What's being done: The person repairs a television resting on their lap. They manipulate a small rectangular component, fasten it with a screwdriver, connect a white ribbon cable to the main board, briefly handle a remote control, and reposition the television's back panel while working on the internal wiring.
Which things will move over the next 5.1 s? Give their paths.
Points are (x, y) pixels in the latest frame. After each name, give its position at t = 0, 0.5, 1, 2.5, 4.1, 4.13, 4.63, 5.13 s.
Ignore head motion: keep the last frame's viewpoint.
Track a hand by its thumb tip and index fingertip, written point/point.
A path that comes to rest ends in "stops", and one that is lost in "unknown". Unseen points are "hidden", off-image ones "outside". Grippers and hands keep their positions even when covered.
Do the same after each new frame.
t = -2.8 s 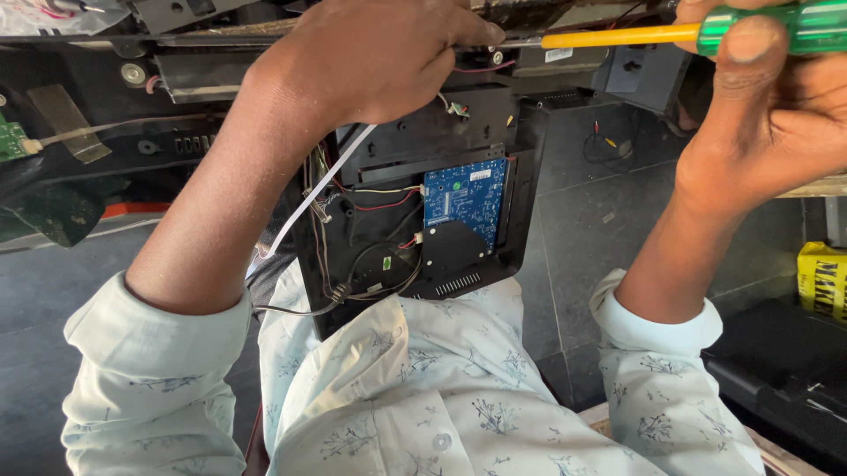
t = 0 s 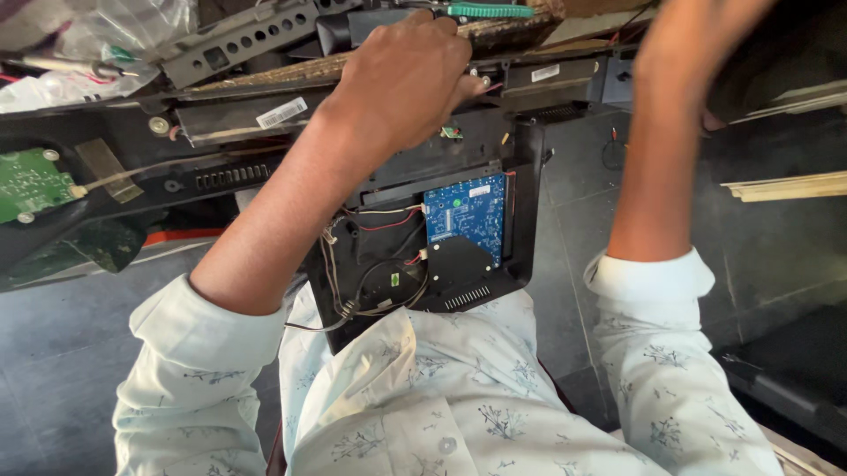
black television back panel: (404, 165) (407, 168) (407, 168) (407, 168) (407, 168) (407, 168) (407, 168) (415, 137)
white ribbon cable: hidden (387, 136) (357, 194) (316, 283) (302, 237) (297, 240) (272, 236) (302, 43)
left hand: (479, 83)/(447, 64) (350, 185)/(343, 175) (286, 303)/(284, 271) (413, 322)/(413, 307) (466, 243)/(467, 231) (462, 243)/(463, 230) (424, 234)/(423, 224) (360, 41)/(346, 10)

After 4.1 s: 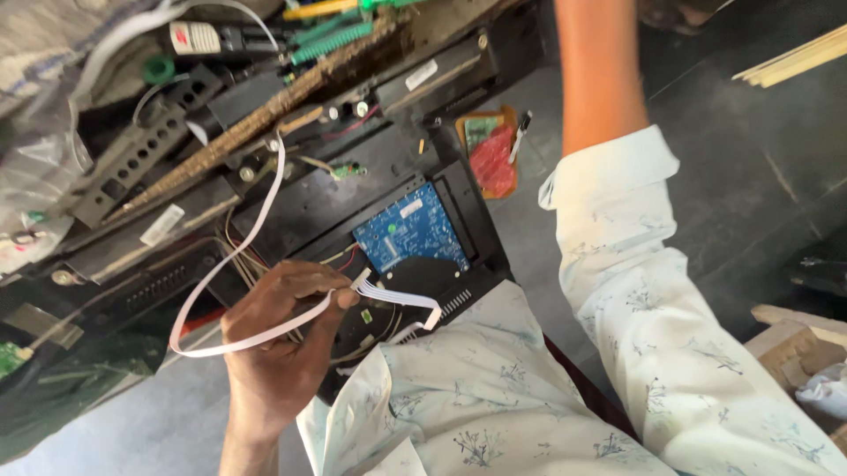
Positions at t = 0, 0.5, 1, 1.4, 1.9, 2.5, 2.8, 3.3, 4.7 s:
black television back panel: (337, 201) (337, 201) (331, 169) (308, 152) (339, 160) (345, 180) (349, 170) (350, 170) (377, 187)
white ribbon cable: (180, 346) (164, 343) (103, 115) (68, 168) hidden hidden hidden hidden hidden
black remote control with open battery slot: hidden hidden (271, 74) (271, 74) (264, 54) (139, 9) (158, 0) (166, 6) outside
grey perforated metal bracket: (139, 148) (139, 148) (139, 148) (139, 148) (139, 148) (59, 102) (100, 116) stops
left hand: (349, 292)/(337, 283) (316, 292)/(306, 284) (164, 120)/(135, 95) (146, 112)/(125, 102) (170, 147)/(171, 130) (202, 182)/(191, 155) (211, 184)/(200, 159) (213, 184)/(204, 161) (227, 195)/(220, 178)

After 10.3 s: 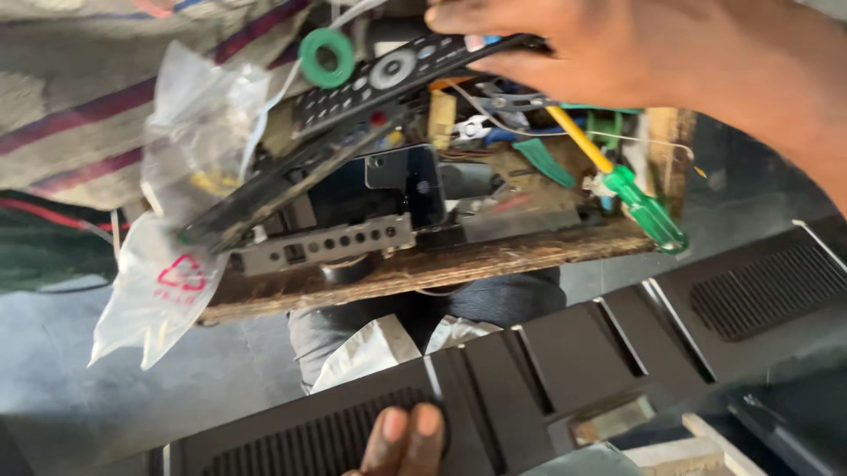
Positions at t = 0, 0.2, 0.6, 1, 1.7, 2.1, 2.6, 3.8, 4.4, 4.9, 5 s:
black television back panel: hidden hidden hidden hidden hidden hidden (620, 392) (466, 435) (410, 420) (420, 428) (416, 440)
black remote control with coloured buttons: (397, 69) (412, 57) (413, 120) (380, 59) outside hidden hidden hidden (426, 144) stops
grey perforated metal bracket: (324, 246) (324, 246) (324, 246) (269, 227) (246, 127) (258, 75) hidden (428, 186) stops
black smartphone: (384, 192) (384, 192) (384, 192) (299, 161) (336, 136) (334, 90) (339, 103) (619, 174) outside hidden hidden
dark bottle with white label: hidden hidden (414, 52) (398, 69) stops
right hand: (483, 88)/(439, 23) (502, 72)/(443, 22) (434, 171)/(388, 87) (328, 229)/(250, 160) (319, 183)/(250, 83) (306, 137)/(221, 44) (319, 175)/(201, 77) (648, 204)/(650, 105) outside outside outside

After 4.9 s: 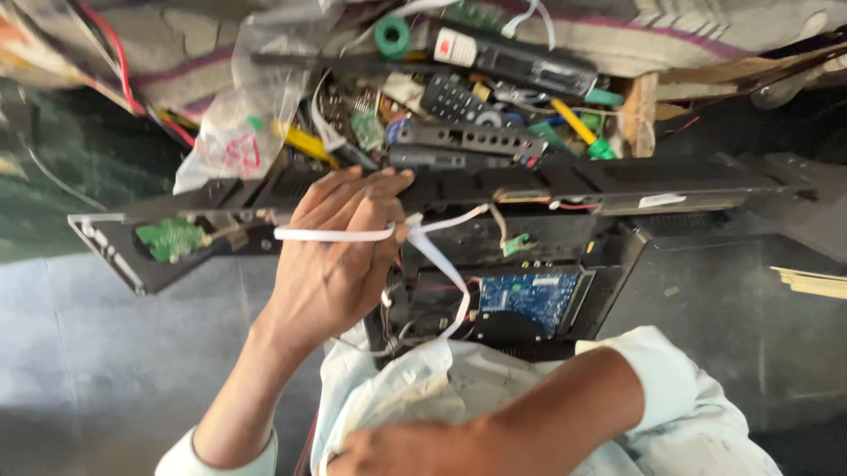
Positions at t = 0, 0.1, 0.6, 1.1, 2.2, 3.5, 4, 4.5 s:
black television back panel: (463, 231) (462, 233) (441, 256) (428, 286) (418, 323) stops
white ribbon cable: (333, 235) (323, 249) (288, 272) (276, 300) (182, 340) (202, 290) (397, 294) (512, 359)
orange-handled blade: hidden hidden hidden hidden (522, 98) (638, 239) (543, 183) hidden
dark bottle with white label: (455, 48) (455, 48) (459, 42) hidden (485, 90) stops
left hand: (400, 232)/(396, 221) (390, 240)/(388, 228) (354, 254)/(343, 244) (336, 286)/(329, 278) (131, 421)/(117, 421) (66, 353)/(49, 345) (371, 290)/(358, 274) (615, 307)/(623, 299)
right hand: outside (401, 471)/(382, 450) (503, 89)/(503, 88) (475, 106)/(478, 92) (504, 114)/(499, 100) (636, 265)/(621, 254) (561, 221)/(536, 205) (732, 293)/(726, 282)

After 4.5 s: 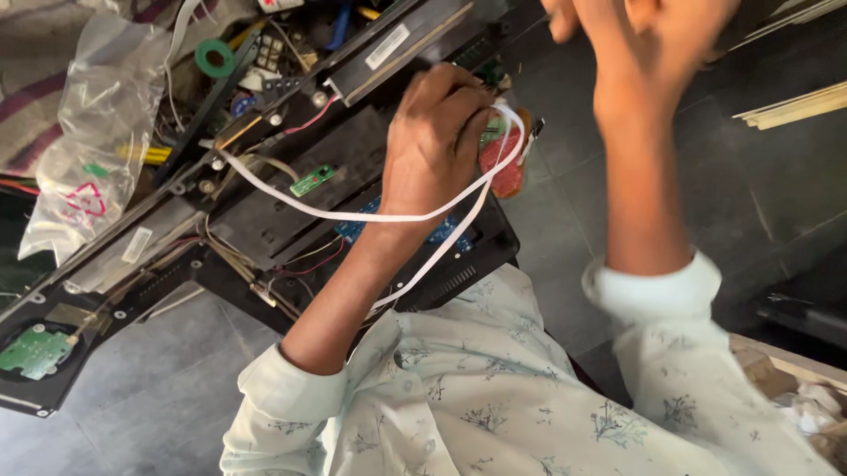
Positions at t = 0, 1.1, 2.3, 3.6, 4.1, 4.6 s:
white ribbon cable: (410, 218) (470, 190) (471, 188) (477, 190) stops
orange-handled blade: hidden (595, 70) (557, 116) (556, 118) (557, 117) (561, 109)
left hand: (487, 111)/(489, 97) (520, 97)/(523, 77) (529, 94)/(527, 74) (530, 95)/(529, 75) (529, 95)/(529, 75) (526, 102)/(532, 82)
right hand: (580, 18)/(582, 21) (557, 93)/(581, 67) (540, 98)/(550, 94) (539, 101)/(548, 95) (542, 100)/(549, 95) (548, 99)/(561, 102)

